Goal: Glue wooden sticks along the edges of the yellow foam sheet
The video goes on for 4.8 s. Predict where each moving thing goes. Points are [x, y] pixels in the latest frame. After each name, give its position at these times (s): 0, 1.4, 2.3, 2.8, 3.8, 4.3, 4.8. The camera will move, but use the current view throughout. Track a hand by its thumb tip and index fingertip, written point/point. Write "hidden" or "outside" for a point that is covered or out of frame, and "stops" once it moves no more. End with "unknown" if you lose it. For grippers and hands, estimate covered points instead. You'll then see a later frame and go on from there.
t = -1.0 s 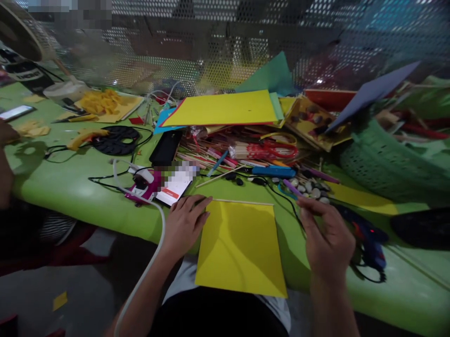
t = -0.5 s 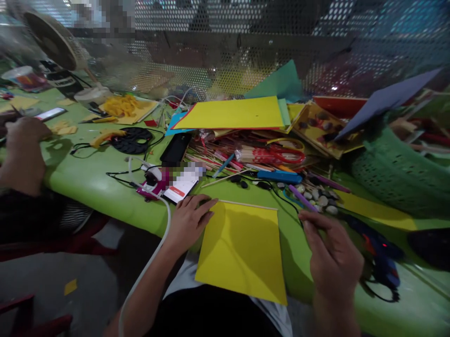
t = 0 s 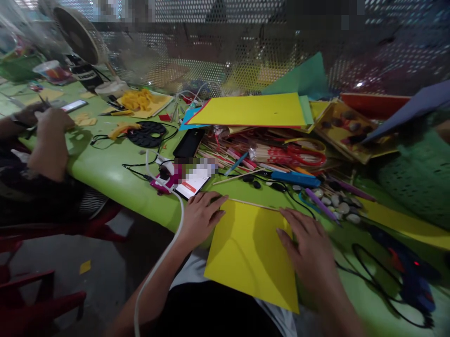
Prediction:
left hand: [221, 210]/[228, 198] [219, 209]/[228, 198] [220, 209]/[226, 198] [221, 209]/[226, 199] [221, 211]/[227, 198] [218, 210]/[222, 195] [217, 215]/[221, 208]
right hand: [281, 229]/[280, 211] [285, 226]/[283, 210] [281, 227]/[277, 211] [279, 228]/[276, 211] [268, 228]/[268, 208] [266, 228]/[265, 203] [231, 217]/[228, 199]

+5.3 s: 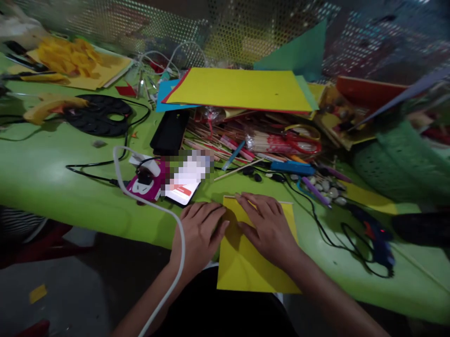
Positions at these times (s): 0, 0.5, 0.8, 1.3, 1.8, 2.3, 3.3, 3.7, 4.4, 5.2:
left hand: [224, 221]/[227, 209] [229, 220]/[233, 197] stops
right hand: [242, 220]/[237, 196] [291, 223]/[289, 200] [287, 223]/[284, 202] [284, 223]/[282, 200] [270, 223]/[267, 202] [295, 222]/[293, 202] [287, 225]/[286, 204] [284, 225]/[284, 203] [295, 227]/[298, 204] [301, 294]/[279, 277]

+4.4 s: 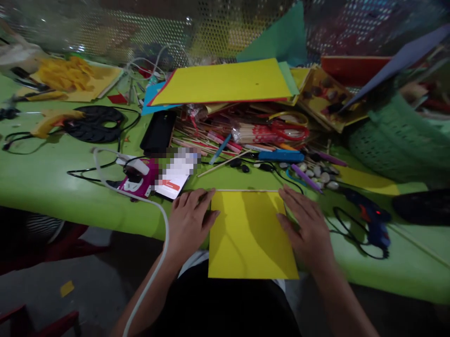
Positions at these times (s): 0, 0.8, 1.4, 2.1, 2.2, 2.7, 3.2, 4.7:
yellow foam sheet: [251, 234] [249, 233] [256, 238] [250, 222] stops
thin wooden stick: [247, 191] [247, 190] [218, 224] [212, 219] stops
left hand: [214, 211]/[214, 191] [214, 209]/[215, 191] [206, 209]/[209, 197] [211, 213]/[218, 199] [211, 213]/[218, 199] [211, 214]/[215, 201] stops
right hand: [281, 215]/[280, 192] [288, 279]/[266, 264] [308, 246]/[289, 250] [293, 208]/[279, 199] [292, 200]/[280, 191] [261, 160]/[254, 157] [228, 147]/[225, 148] [210, 100]/[208, 97]

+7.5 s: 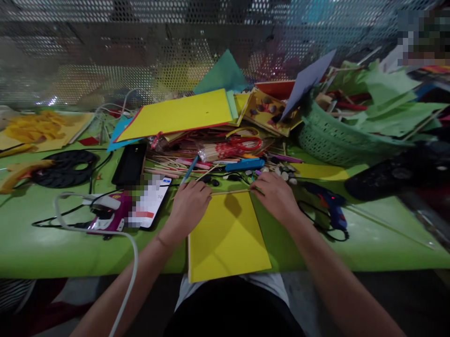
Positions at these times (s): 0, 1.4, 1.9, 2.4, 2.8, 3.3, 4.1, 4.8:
thin wooden stick: [229, 192] [229, 190] [206, 197] [187, 187] [183, 185] [208, 201] [215, 208] [210, 205]
left hand: [208, 195]/[209, 198] [220, 188]/[220, 186] [235, 194]/[237, 196] [222, 180]/[223, 186] [213, 171]/[215, 176] [241, 205]/[238, 211] [245, 213]/[244, 218] [243, 211]/[241, 218]
right hand: [253, 189]/[251, 190] [260, 182]/[260, 184] [247, 192]/[246, 195] [260, 182]/[257, 184] [302, 166]/[303, 162] [279, 172]/[281, 167] [249, 159]/[243, 150] [237, 201]/[229, 188]

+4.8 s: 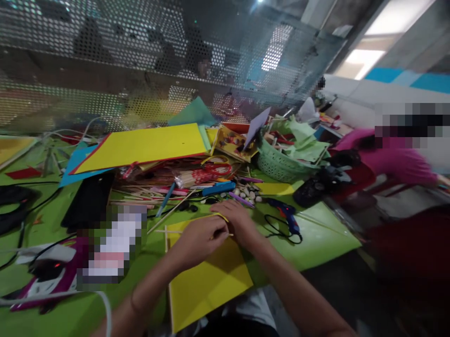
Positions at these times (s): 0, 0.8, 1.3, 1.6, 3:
thin wooden stick: [193, 233] [189, 228] stops
left hand: [225, 233]/[224, 241] [223, 225]/[219, 234] [220, 224]/[217, 234] stops
right hand: [218, 225]/[209, 213] [277, 147]/[269, 145] [274, 144]/[276, 141] [277, 138]/[278, 136] unknown

